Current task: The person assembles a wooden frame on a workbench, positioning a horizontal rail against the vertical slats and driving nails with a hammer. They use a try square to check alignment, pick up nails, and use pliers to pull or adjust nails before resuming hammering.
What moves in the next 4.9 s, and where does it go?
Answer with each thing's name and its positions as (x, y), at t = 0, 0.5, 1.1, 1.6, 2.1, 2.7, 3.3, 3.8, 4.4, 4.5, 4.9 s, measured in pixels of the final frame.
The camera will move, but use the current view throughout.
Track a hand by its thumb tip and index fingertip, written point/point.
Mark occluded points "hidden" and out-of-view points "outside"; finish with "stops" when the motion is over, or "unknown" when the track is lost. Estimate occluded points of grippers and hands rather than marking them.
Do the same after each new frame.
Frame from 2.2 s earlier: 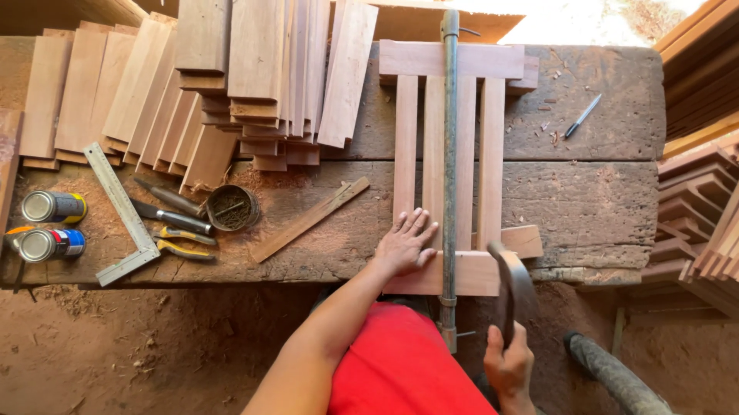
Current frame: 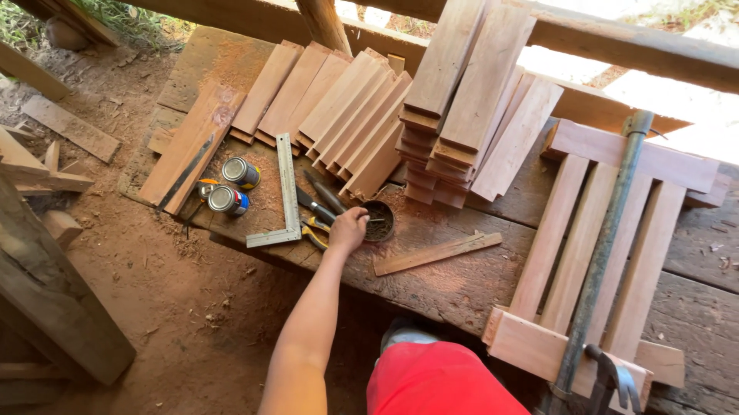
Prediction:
claw hammer: hidden (580, 391) outside outside outside outside outside outside outside outside outside
left hand: (367, 219)/(366, 212) (475, 282)/(473, 273) (593, 352)/(596, 357) (600, 361)/(594, 361) (600, 362)/(594, 362) (599, 363)/(598, 361) (596, 364)/(593, 363) (594, 338)/(602, 337) (569, 313)/(568, 283) stops

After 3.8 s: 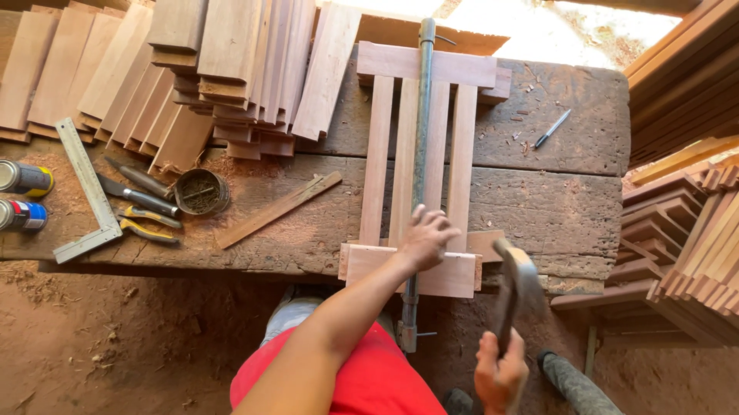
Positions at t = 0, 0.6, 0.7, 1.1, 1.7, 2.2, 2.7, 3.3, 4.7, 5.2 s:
claw hammer: (512, 300) (507, 308) (485, 298) (498, 296) (485, 278) (475, 276) (462, 269) (434, 267) (367, 184) (367, 184)
left hand: (447, 236)/(455, 233) (427, 222)/(422, 195) (428, 222)/(423, 195) (428, 220)/(423, 193) (426, 216)/(422, 188) (431, 219)/(428, 194) (431, 224)/(431, 192) (390, 221)/(401, 213) (159, 232)/(159, 233) (152, 232)/(151, 230)
right hand: (490, 339)/(497, 331) (482, 340)/(494, 331) (472, 333)/(482, 327) (477, 327)/(486, 321) (478, 312)/(484, 309) (462, 289)/(466, 296) (459, 312)/(464, 320) (448, 310)/(458, 314) unknown

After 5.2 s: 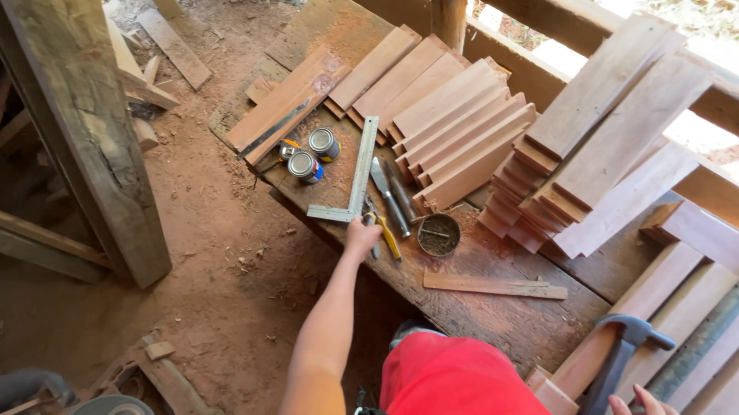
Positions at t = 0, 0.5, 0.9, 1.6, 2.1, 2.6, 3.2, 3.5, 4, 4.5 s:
yellow-handled pliers: (379, 228) (518, 305) (616, 378) (614, 394) (580, 345) (599, 358) (605, 369) (632, 384) (648, 405) (647, 402)
left hand: (376, 230)/(372, 225) (496, 328)/(500, 320) (466, 264)/(473, 272) (435, 226)/(437, 227) (576, 308)/(578, 304) (603, 344)/(605, 338) (598, 356)/(604, 353) (631, 412)/(643, 407) outside outside

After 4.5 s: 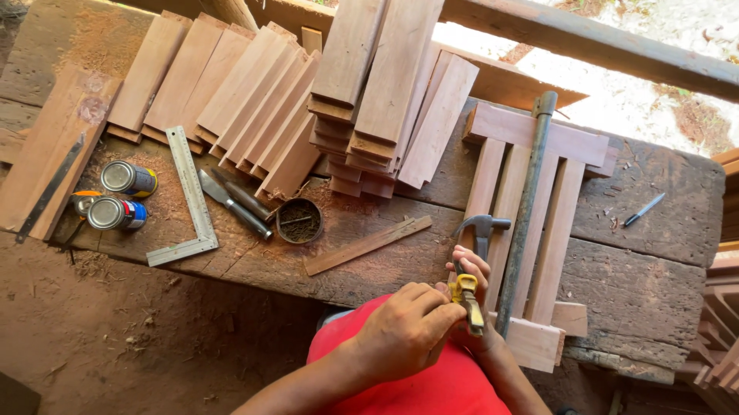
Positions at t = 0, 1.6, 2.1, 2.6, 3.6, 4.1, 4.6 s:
claw hammer: (482, 240) (482, 240) (482, 240) (482, 240) (491, 243) (471, 265) (454, 284)
yellow-handled pliers: (466, 295) (364, 288) (300, 404) (295, 358) (411, 251) stops
left hand: (453, 324)/(462, 312) (339, 282)/(346, 309) unknown
right hand: (441, 282)/(462, 264) (382, 307)/(385, 284) (332, 399)/(339, 377) (327, 369)/(338, 360) (449, 277)/(464, 251) (456, 314)/(475, 290) (453, 314)/(450, 306)

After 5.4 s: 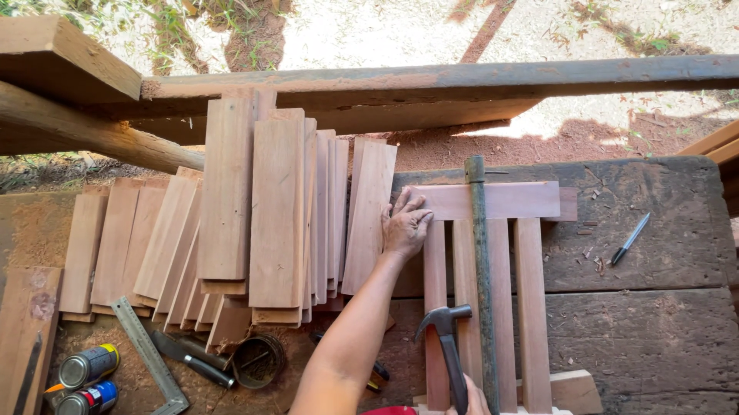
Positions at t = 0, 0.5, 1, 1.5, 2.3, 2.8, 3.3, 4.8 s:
claw hammer: (450, 350) (484, 286) (456, 256) (474, 252) (502, 264) (489, 259) (461, 256) (423, 316)
left hand: (431, 215)/(433, 215) (434, 217)/(434, 215) (432, 218)/(433, 214) (429, 214)/(433, 210) (413, 214)/(419, 187) (413, 216)/(420, 190) (418, 218)/(421, 191) (266, 395)/(264, 383)
right hand: (450, 405)/(459, 372) (473, 335)/(475, 310) (459, 297)/(468, 280) (472, 298)/(483, 275) (478, 303)/(485, 289) (464, 297)/(471, 290) (452, 295)/(459, 294) (419, 351)/(423, 327)

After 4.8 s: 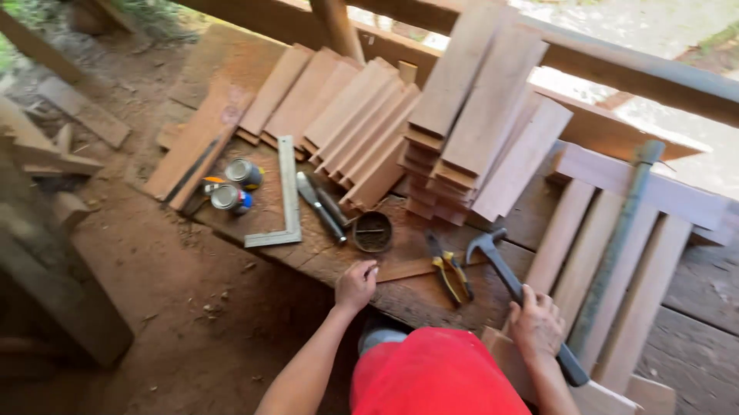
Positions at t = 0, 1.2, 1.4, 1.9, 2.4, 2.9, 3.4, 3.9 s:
claw hammer: (515, 288) (528, 300) stops
yellow-handled pliers: (447, 269) (453, 276) (449, 276) (461, 280) (489, 296) (492, 295) (498, 313) (475, 314)
left hand: (374, 270)/(374, 261) (377, 238)/(374, 235) (377, 237)/(379, 233) (448, 304)/(449, 299) (463, 326)/(465, 320) (467, 332)/(472, 330) (452, 306)/(459, 304) (453, 306)/(459, 302)
right hand: (513, 303)/(528, 285) (449, 300)/(464, 289) (452, 298)/(450, 296) (456, 293)/(449, 286) (468, 319)/(469, 302) (470, 316)/(474, 304) (480, 325)/(479, 305) (458, 337)/(456, 316)

